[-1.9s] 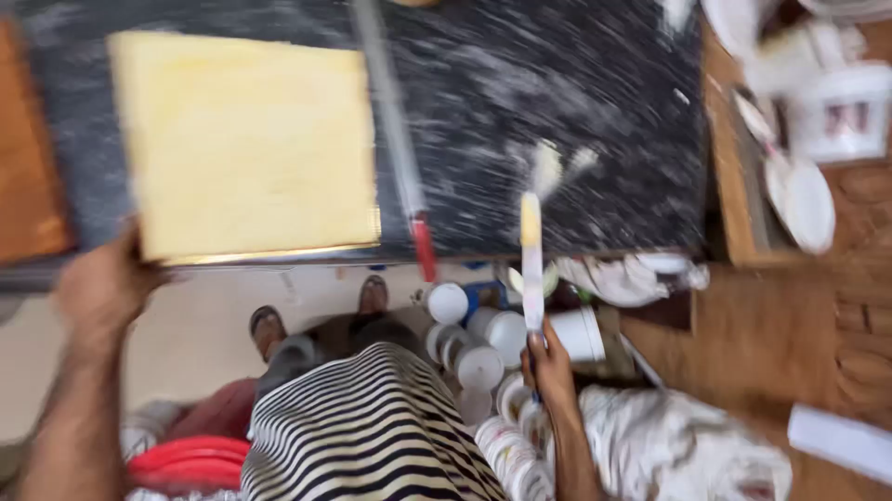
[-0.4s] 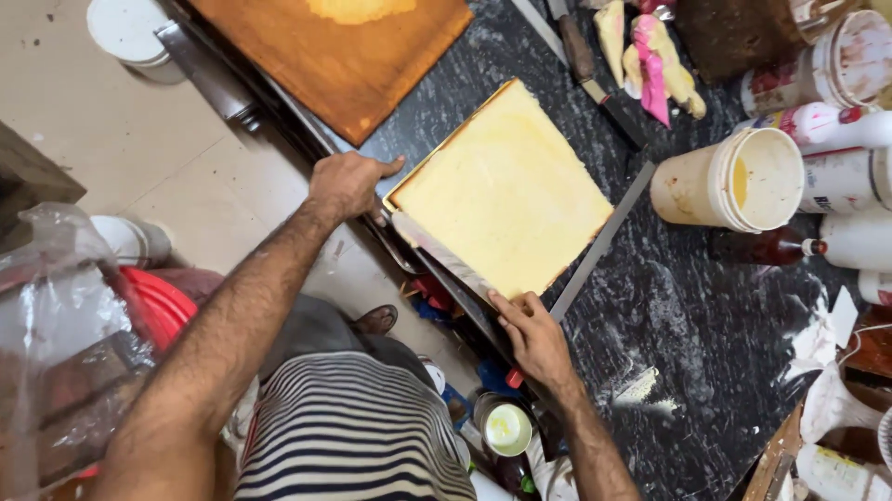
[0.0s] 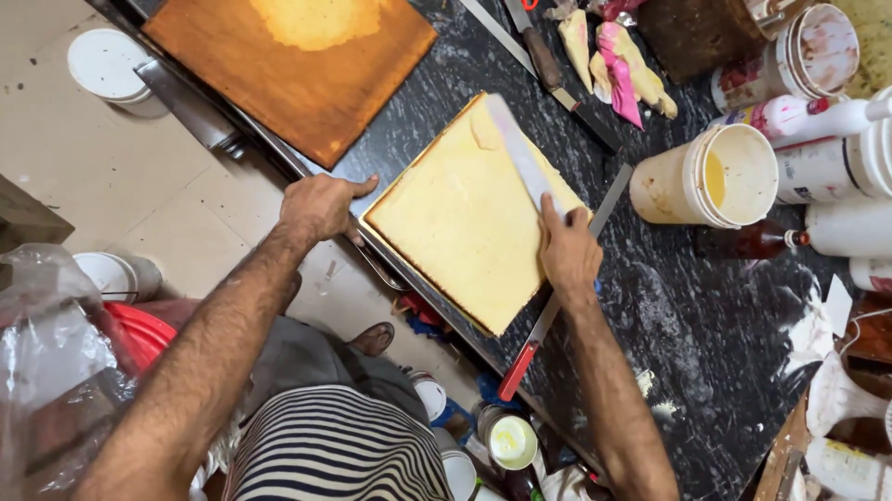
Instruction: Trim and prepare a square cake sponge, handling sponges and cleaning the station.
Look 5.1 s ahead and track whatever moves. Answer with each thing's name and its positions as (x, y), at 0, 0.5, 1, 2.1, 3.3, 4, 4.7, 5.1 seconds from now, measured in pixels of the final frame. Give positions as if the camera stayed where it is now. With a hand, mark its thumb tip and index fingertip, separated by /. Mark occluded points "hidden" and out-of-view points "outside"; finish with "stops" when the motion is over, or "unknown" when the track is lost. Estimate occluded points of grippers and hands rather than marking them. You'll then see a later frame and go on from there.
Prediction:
cream-coated square cake on gold board: (474, 216) (484, 210) (489, 197) (478, 201) (489, 208) (509, 210) (515, 198) (510, 203)
blue-handled palette knife: (530, 170) (451, 241) (523, 179) (565, 270) (516, 215) (481, 216) (471, 290) (477, 296)
left hand: (362, 246)/(379, 180) (368, 243)/(385, 179) (368, 231)/(390, 165) (356, 230)/(377, 165) (368, 232)/(388, 169) (387, 243)/(406, 179) stops
right hand: (541, 223)/(543, 199) (484, 303)/(476, 274) (517, 253)/(522, 227) (523, 315)/(547, 289) (485, 259)/(507, 232) (447, 272)/(469, 244) (439, 366)/(459, 337) (438, 385)/(461, 350)

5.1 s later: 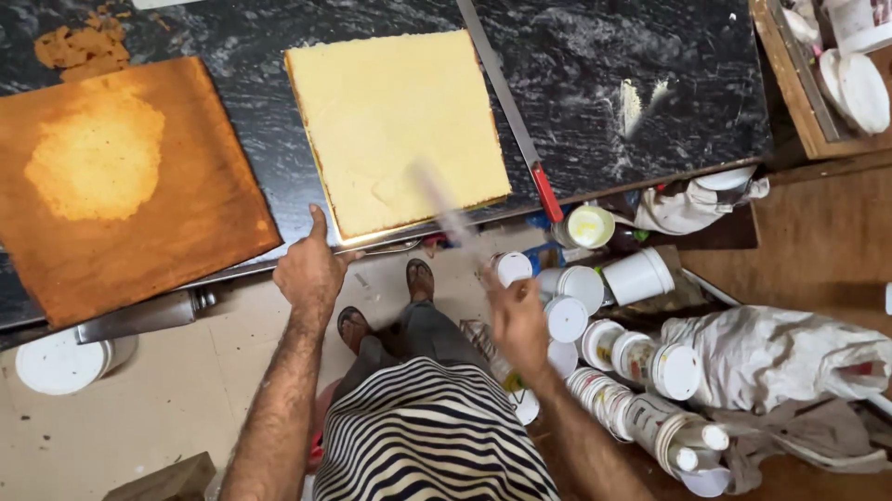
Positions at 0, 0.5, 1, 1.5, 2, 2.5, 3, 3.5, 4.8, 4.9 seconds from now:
cream-coated square cake on gold board: (399, 132) (414, 139) (405, 138) (405, 151) (400, 137) (404, 134) (417, 128) (418, 142) (299, 97) (299, 97)
brown square sponge sheet: (123, 188) (123, 188) (123, 188) (123, 188) (123, 188) (123, 188) (123, 188) (123, 188) (193, 235) (230, 232)
blue-handled palette knife: (453, 223) (533, 110) (427, 247) (410, 261) (395, 290) (482, 188) (474, 251) (628, 110) (487, 61) (487, 61)
left hand: (360, 259)/(312, 207) (367, 265)/(321, 213) (358, 266)/(317, 211) (360, 271)/(321, 218) (361, 262)/(317, 212) (362, 265)/(317, 212) (369, 261)/(325, 208) (362, 268)/(312, 217) (89, 260)/(83, 240) (119, 263)/(115, 231)
right hand: (495, 302)/(483, 268) (546, 172)/(534, 139) (503, 316)/(480, 288) (494, 310)/(469, 283) (487, 322)/(461, 298) (516, 252)/(503, 225) (509, 316)/(486, 290) (601, 175)/(604, 150) (256, 218)/(246, 197) (292, 205)/(284, 176)

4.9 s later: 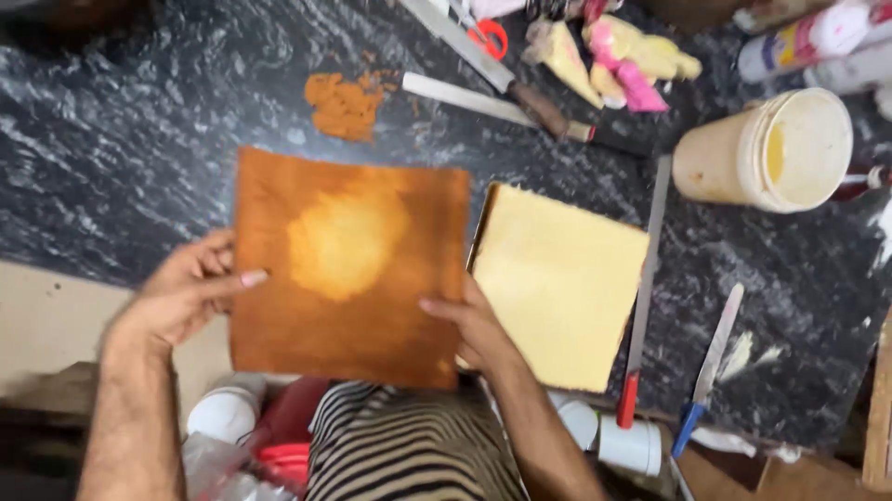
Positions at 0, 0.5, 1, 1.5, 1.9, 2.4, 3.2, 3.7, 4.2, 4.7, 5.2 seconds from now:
cream-coated square cake on gold board: (557, 285) (557, 285) (557, 285) (557, 285) (557, 285) (557, 285) (492, 228) (490, 262) (488, 296) hidden hidden
brown square sponge sheet: (348, 267) (611, 293) (603, 287) (583, 285) (571, 284) (565, 252) (567, 278) (488, 284) (468, 281) (481, 276) (481, 276)
left hand: (257, 280)/(266, 238) (527, 299)/(525, 251) (532, 296)/(523, 258) (520, 314)/(500, 277) (503, 358)/(472, 319) (516, 336)/(463, 269) (523, 291)/(465, 257) (429, 300)/(375, 282) (474, 251)/(428, 208) (568, 262)/(564, 215) (565, 249)/(571, 209)
right hand: (422, 302)/(426, 259) (666, 358)/(685, 312) (663, 341)/(675, 299) (635, 330)/(654, 306) (622, 361)/(654, 333) (544, 257)/(575, 212) (629, 266)/(647, 224) (543, 404)/(527, 368) (544, 342)/(555, 317) (570, 281)/(580, 239) (571, 334)/(562, 301)

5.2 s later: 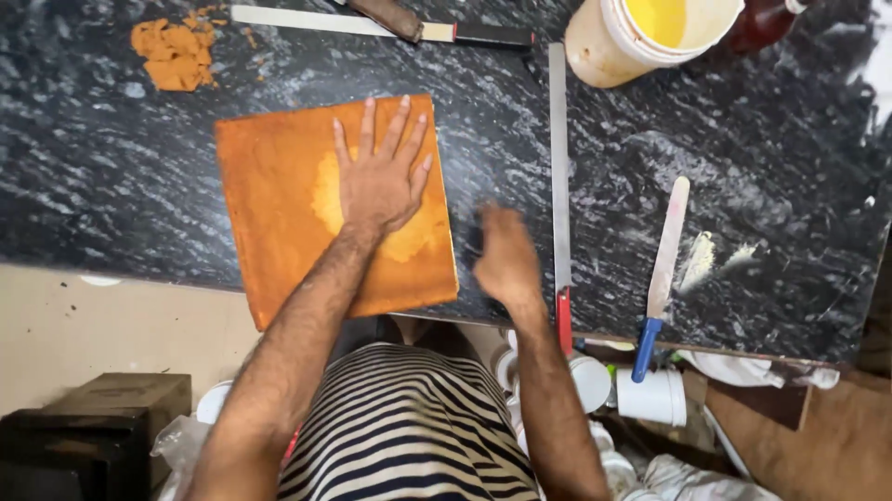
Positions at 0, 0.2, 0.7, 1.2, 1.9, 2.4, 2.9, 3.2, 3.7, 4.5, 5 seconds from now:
long red-handled serrated knife: (560, 198) (560, 198) (553, 220) (480, 209) (466, 221) (464, 219) (466, 209) (465, 210) (464, 216) (462, 216) (469, 229)
left hand: (428, 161)/(422, 116) (429, 171)/(415, 125) (445, 135)/(430, 79) (454, 180)/(449, 137) (455, 172)/(448, 138) (453, 169)/(446, 138) unknown
right hand: (479, 259)/(463, 226) (513, 268)/(514, 226) (544, 374)/(562, 335) (479, 330)/(492, 330) (471, 331)/(485, 330) (472, 326)/(487, 324) (476, 314)/(490, 308) (477, 312)/(492, 307) (480, 314)/(493, 308) (479, 313)/(492, 309) (489, 337)/(500, 329)

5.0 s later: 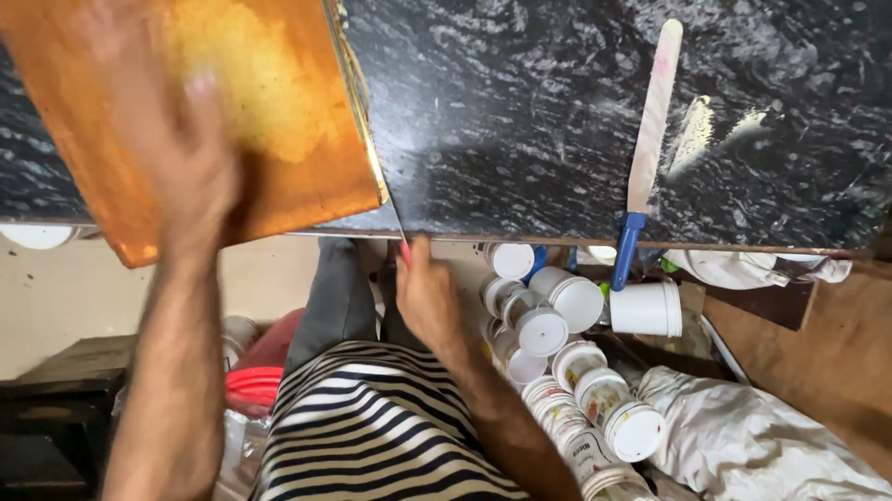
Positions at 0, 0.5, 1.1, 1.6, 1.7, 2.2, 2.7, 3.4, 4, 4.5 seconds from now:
cream-coated square cake on gold board: hidden (180, 116) (177, 109) (99, 175) (87, 149) hidden hidden hidden hidden hidden
brown square sponge sheet: (195, 95) (180, 106) (199, 100) (112, 173) (101, 144) (133, 80) stops
long red-handled serrated knife: (367, 132) (413, 195) (425, 78) (415, 63) (427, 62) (363, 95) (305, 101) (304, 122) (302, 108) (300, 101)
left hand: (203, 84)/(148, 32) (36, 247)/(133, 225) (36, 197)/(99, 181) (60, 312)/(89, 285) (89, 299)/(152, 254) (250, 163)/(253, 142) (266, 41)/outside (272, 59)/(249, 3) stops
right hand: (395, 257)/(409, 249) (406, 266)/(419, 260) (419, 241)/(449, 222) (418, 229)/(447, 190) (433, 231)/(456, 191) (365, 261)/(376, 258) (329, 255)/(344, 246) (324, 250)/(340, 247) (322, 235)/(338, 231) (321, 222)/(336, 212)

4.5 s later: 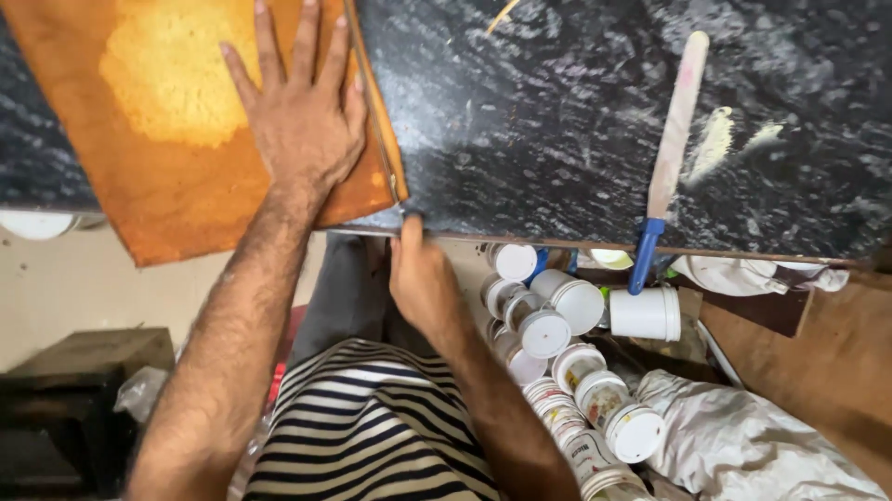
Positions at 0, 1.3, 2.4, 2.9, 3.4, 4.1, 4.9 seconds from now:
cream-coated square cake on gold board: hidden hidden hidden hidden (231, 99) (195, 158) hidden
brown square sponge sheet: (216, 104) (216, 104) (216, 104) (216, 104) (225, 92) (189, 140) (214, 82)
long red-handled serrated knife: (376, 118) (375, 125) (382, 82) (374, 131) (411, 125) (443, 130) (403, 84)
left hand: (358, 76)/(341, 17) outside outside outside (56, 204)/(116, 204) (90, 259)/(124, 240) (334, 142)/(337, 127)
right hand: (393, 242)/(407, 231) (408, 279)/(420, 279) (408, 217)/(420, 211) (407, 284)/(418, 270) (434, 266)/(445, 256) (442, 271)/(452, 266) (420, 269)/(431, 253)

